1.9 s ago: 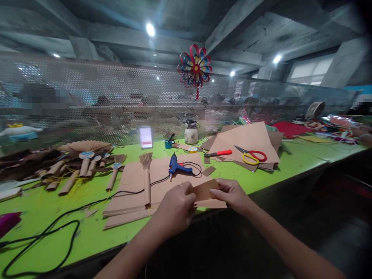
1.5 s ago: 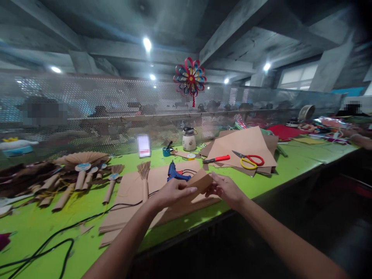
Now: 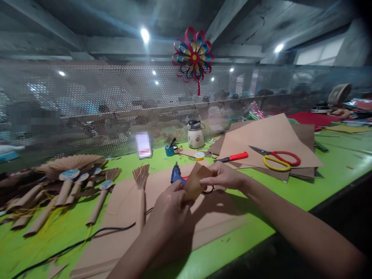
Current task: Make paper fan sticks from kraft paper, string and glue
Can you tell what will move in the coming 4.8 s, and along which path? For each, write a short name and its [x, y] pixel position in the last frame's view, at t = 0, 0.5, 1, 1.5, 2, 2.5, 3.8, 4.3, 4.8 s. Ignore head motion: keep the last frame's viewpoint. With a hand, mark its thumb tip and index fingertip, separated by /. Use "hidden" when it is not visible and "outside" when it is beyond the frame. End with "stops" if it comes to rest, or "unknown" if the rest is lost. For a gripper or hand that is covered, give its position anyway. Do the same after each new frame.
narrow folded kraft paper strip: [196, 182] [194, 184] [193, 183] [192, 183] [195, 191] [190, 187] [192, 187] [192, 193] [186, 184]
left hand: [188, 201]/[193, 203] [191, 188]/[189, 202] [189, 193]/[185, 210] [188, 192]/[182, 199] [200, 196]/[196, 200] [197, 188]/[199, 191] [199, 192]/[195, 198] [197, 193]/[196, 195] [191, 185]/[193, 189]
right hand: [202, 184]/[203, 190] [200, 181]/[203, 186] [197, 184]/[199, 185] [196, 183]/[201, 185] [198, 181]/[197, 177] [191, 189]/[192, 192] [205, 162]/[203, 171] [213, 153]/[212, 165] [191, 188]/[193, 202]

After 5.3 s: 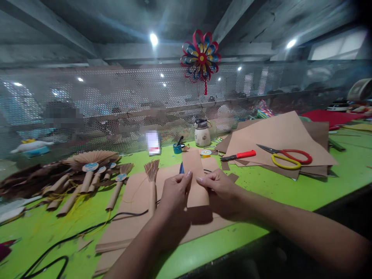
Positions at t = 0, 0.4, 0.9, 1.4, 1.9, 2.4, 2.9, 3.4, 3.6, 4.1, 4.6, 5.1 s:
narrow folded kraft paper strip: [195, 177] [192, 177] [186, 176] [186, 175] [187, 179] [176, 177] [177, 176] [182, 171] [181, 170] [179, 172] [169, 170] [159, 168]
red-handled knife: [241, 156] [241, 156] [241, 156] [241, 156] [241, 156] [241, 156] [241, 156] [241, 156] [241, 156] [234, 157] [240, 147] [210, 202]
left hand: [195, 173]/[194, 186] [191, 171]/[190, 183] [184, 169]/[185, 180] [185, 169]/[183, 181] [189, 170]/[196, 176] [185, 168]/[189, 171] [183, 167]/[188, 168] [184, 166]/[193, 174] [189, 170]/[193, 170] [180, 163]/[189, 172] [168, 162]/[179, 165] [153, 161]/[167, 160]
right hand: [198, 179]/[206, 194] [198, 184]/[200, 193] [193, 192]/[203, 197] [195, 181]/[203, 194] [196, 183]/[206, 198] [191, 196]/[200, 207] [191, 193]/[201, 206] [190, 196]/[199, 206] [196, 179]/[199, 187] [238, 157]/[240, 157] [244, 154]/[244, 152] [213, 220]/[208, 211]

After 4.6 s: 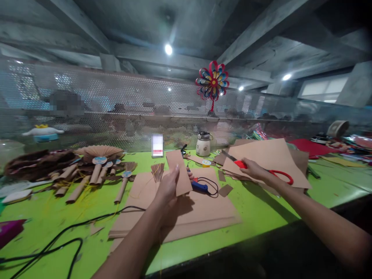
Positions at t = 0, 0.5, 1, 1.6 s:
narrow folded kraft paper strip: [179, 173] [170, 170] [172, 171] [176, 170]
red-handled knife: [237, 162] [209, 206] [207, 202] [206, 197]
left hand: [179, 166]/[187, 170] [166, 164]/[177, 164] [168, 164]/[180, 165] [180, 166]/[184, 167]
right hand: [240, 169]/[240, 167] [214, 218]/[209, 212] [211, 212]/[207, 206] [206, 205]/[204, 196]

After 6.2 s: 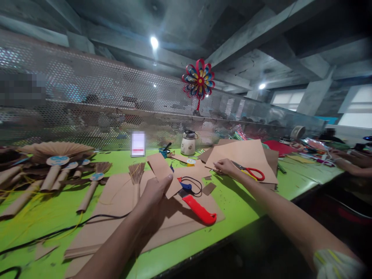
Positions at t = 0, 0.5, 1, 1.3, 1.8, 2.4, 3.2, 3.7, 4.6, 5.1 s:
narrow folded kraft paper strip: hidden [177, 180] [171, 177] [164, 169] [213, 179] [216, 178] [212, 165] stops
wide kraft paper piece: [199, 170] [195, 171] [215, 173] [188, 218] [201, 209] [201, 209] [170, 179] [182, 191] [190, 180] [192, 210]
yellow string: hidden hidden hidden hidden hidden hidden hidden hidden outside [129, 261]
right hand: [213, 164]/[215, 168] [201, 165]/[202, 164] [219, 177]/[220, 180] [204, 220]/[207, 219] [223, 182]/[227, 185] [223, 179]/[229, 181] [183, 166]/[178, 175] [182, 181]/[187, 185] [188, 172]/[189, 175] [183, 197]/[183, 197]

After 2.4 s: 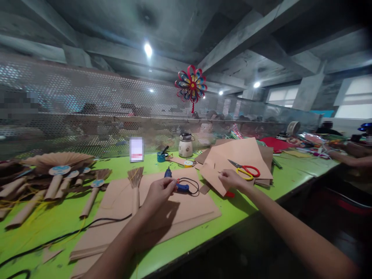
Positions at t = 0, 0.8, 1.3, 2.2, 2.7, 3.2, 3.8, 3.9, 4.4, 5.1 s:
narrow folded kraft paper strip: [214, 178] [210, 166] stops
wide kraft paper piece: [198, 208] [165, 181] [177, 191] [185, 180] [186, 207] [190, 211] [184, 217] [184, 217] [184, 217] hidden
pleated paper fan stick: [135, 191] [135, 191] [135, 191] [135, 191] [135, 191] [135, 191] [135, 191] [135, 191] [135, 191] [142, 167]
yellow string: hidden hidden hidden outside [131, 262] [134, 264] [136, 262] [136, 261] [140, 256] [114, 143]
left hand: [179, 182]/[179, 186] [161, 173]/[164, 174] [170, 175]/[169, 183] [136, 195]/[129, 207] [125, 177]/[124, 182] [123, 186]/[123, 189] [100, 168]/[104, 167] [112, 168]/[115, 170] [122, 194]/[124, 195] [113, 164]/[116, 168]
right hand: [219, 178]/[224, 180] [178, 167]/[175, 177] [178, 182]/[183, 186] [184, 173]/[185, 177] [179, 197]/[180, 197] [185, 206]/[181, 203] [185, 183]/[185, 187] [185, 177]/[185, 181] [152, 199]/[161, 202] [143, 186]/[148, 191]

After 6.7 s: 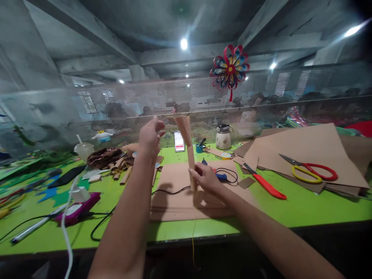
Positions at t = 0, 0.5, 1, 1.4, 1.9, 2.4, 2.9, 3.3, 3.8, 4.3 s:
pleated paper fan stick: [190, 153] [191, 154] [192, 154] [186, 151] [192, 159] [199, 157] [199, 161] [201, 163] [202, 164] [195, 163]
yellow string: [166, 119] [204, 122] [209, 121] [214, 139] [222, 133] [224, 142] [225, 141] [227, 143] [237, 141] [226, 138]
left hand: [154, 117]/[158, 124] [184, 147]/[185, 152] [189, 153]/[198, 156] [185, 149]/[192, 153] [194, 158]/[198, 162] [198, 163]/[202, 160] [199, 166]/[200, 171] [200, 169]/[202, 175] [201, 170]/[200, 178] [195, 164]/[195, 173]
right hand: [190, 170]/[197, 175] [190, 172]/[184, 176] [194, 170]/[190, 174] [204, 156]/[203, 155] [230, 128]/[219, 135] [221, 140]/[223, 148] [226, 140]/[230, 150] [233, 127]/[231, 136] [247, 114]/[252, 124] [247, 115]/[249, 122]

